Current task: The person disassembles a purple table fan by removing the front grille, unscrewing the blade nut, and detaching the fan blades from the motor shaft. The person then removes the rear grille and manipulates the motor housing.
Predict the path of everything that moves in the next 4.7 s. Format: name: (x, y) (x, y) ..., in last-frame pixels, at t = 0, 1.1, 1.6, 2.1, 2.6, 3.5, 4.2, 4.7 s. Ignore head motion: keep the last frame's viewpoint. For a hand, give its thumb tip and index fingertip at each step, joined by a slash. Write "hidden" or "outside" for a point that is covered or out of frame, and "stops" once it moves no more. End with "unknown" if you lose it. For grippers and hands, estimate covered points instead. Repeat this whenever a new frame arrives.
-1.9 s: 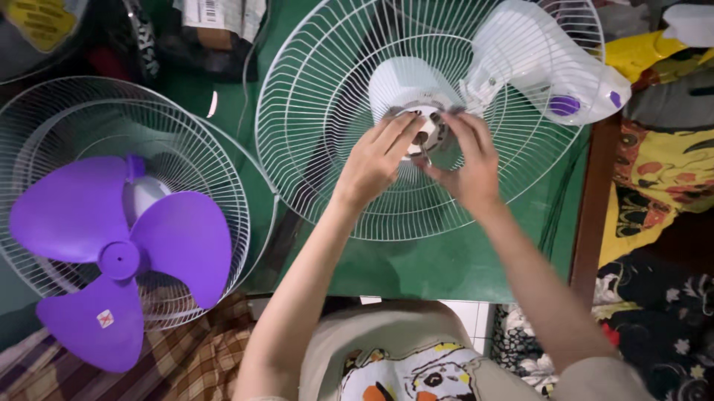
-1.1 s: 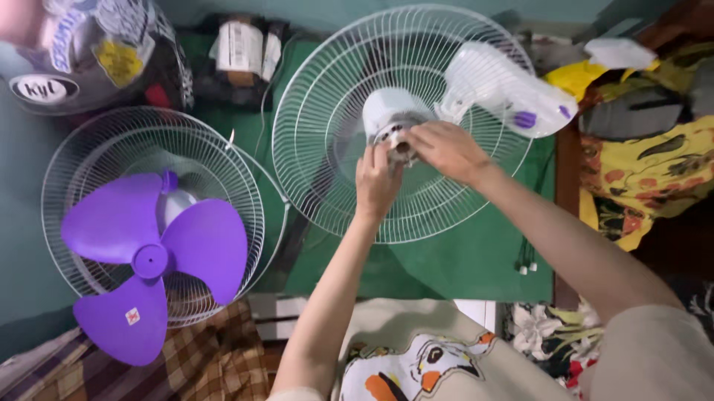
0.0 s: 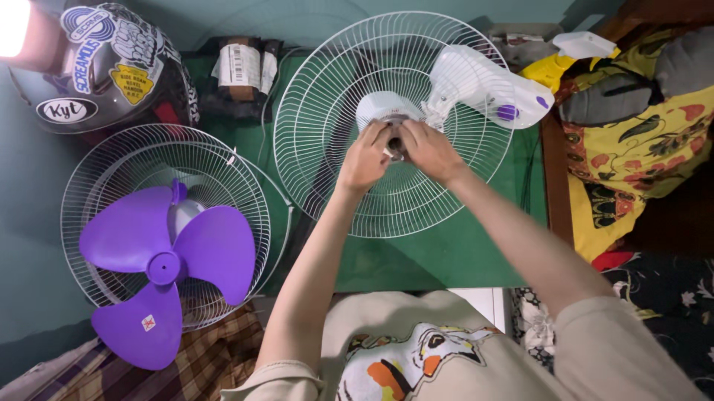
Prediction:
left hand: (385, 156)/(390, 130) (388, 157)/(388, 128) (392, 156)/(382, 125) (382, 143)/(391, 130) (402, 151)/(380, 128) (393, 153)/(384, 132) stops
right hand: (404, 151)/(400, 127) (402, 153)/(397, 125) (404, 152)/(405, 118) (404, 155)/(408, 131) (414, 137)/(397, 120) (410, 141)/(396, 128) (405, 161)/(408, 129) (410, 148)/(401, 130)

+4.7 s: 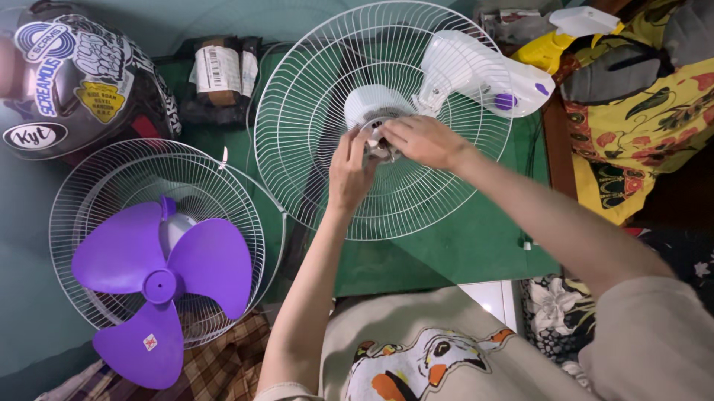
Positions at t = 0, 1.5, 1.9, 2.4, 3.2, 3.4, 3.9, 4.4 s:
left hand: (378, 159)/(368, 138) (368, 159)/(367, 136) (373, 159)/(368, 130) (372, 159)/(372, 135) (376, 161)/(370, 133) (374, 158)/(357, 132) (268, 134)/(273, 132) (268, 136)/(274, 135)
right hand: (396, 149)/(385, 132) (379, 160)/(393, 129) (393, 154)/(375, 135) (383, 166)/(396, 131) (396, 165)/(387, 127) (385, 165)/(391, 130) (393, 163)/(382, 133) (391, 164)/(380, 136)

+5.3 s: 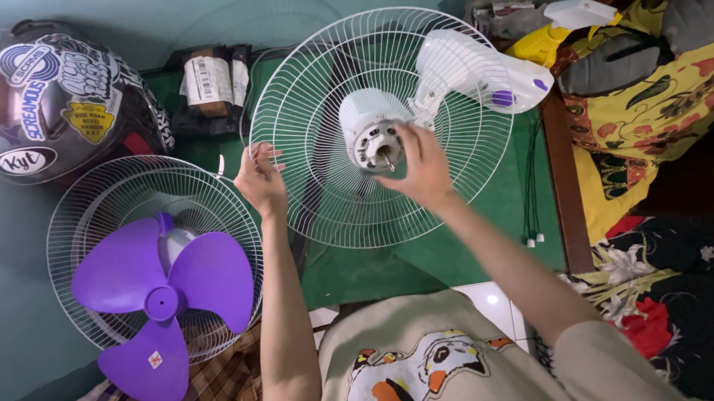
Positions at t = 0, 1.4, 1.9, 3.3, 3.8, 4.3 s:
white plastic grille lock nut: (382, 149) (382, 147) (384, 149) (400, 193) (392, 190) (312, 201)
white wire rear fan grille: (380, 129) (380, 128) (385, 132) (391, 156) (391, 171) (392, 175)
left hand: (261, 146)/(269, 145) (263, 145)/(271, 144) (268, 147)/(275, 146) (279, 164)/(285, 162) (284, 177)/(287, 175) (276, 187)/(277, 184)
right hand: (380, 175)/(395, 128) (366, 156)/(405, 128) (379, 172)/(375, 143) (391, 205)/(409, 180) (383, 207)/(402, 176) (307, 222)/(320, 182)

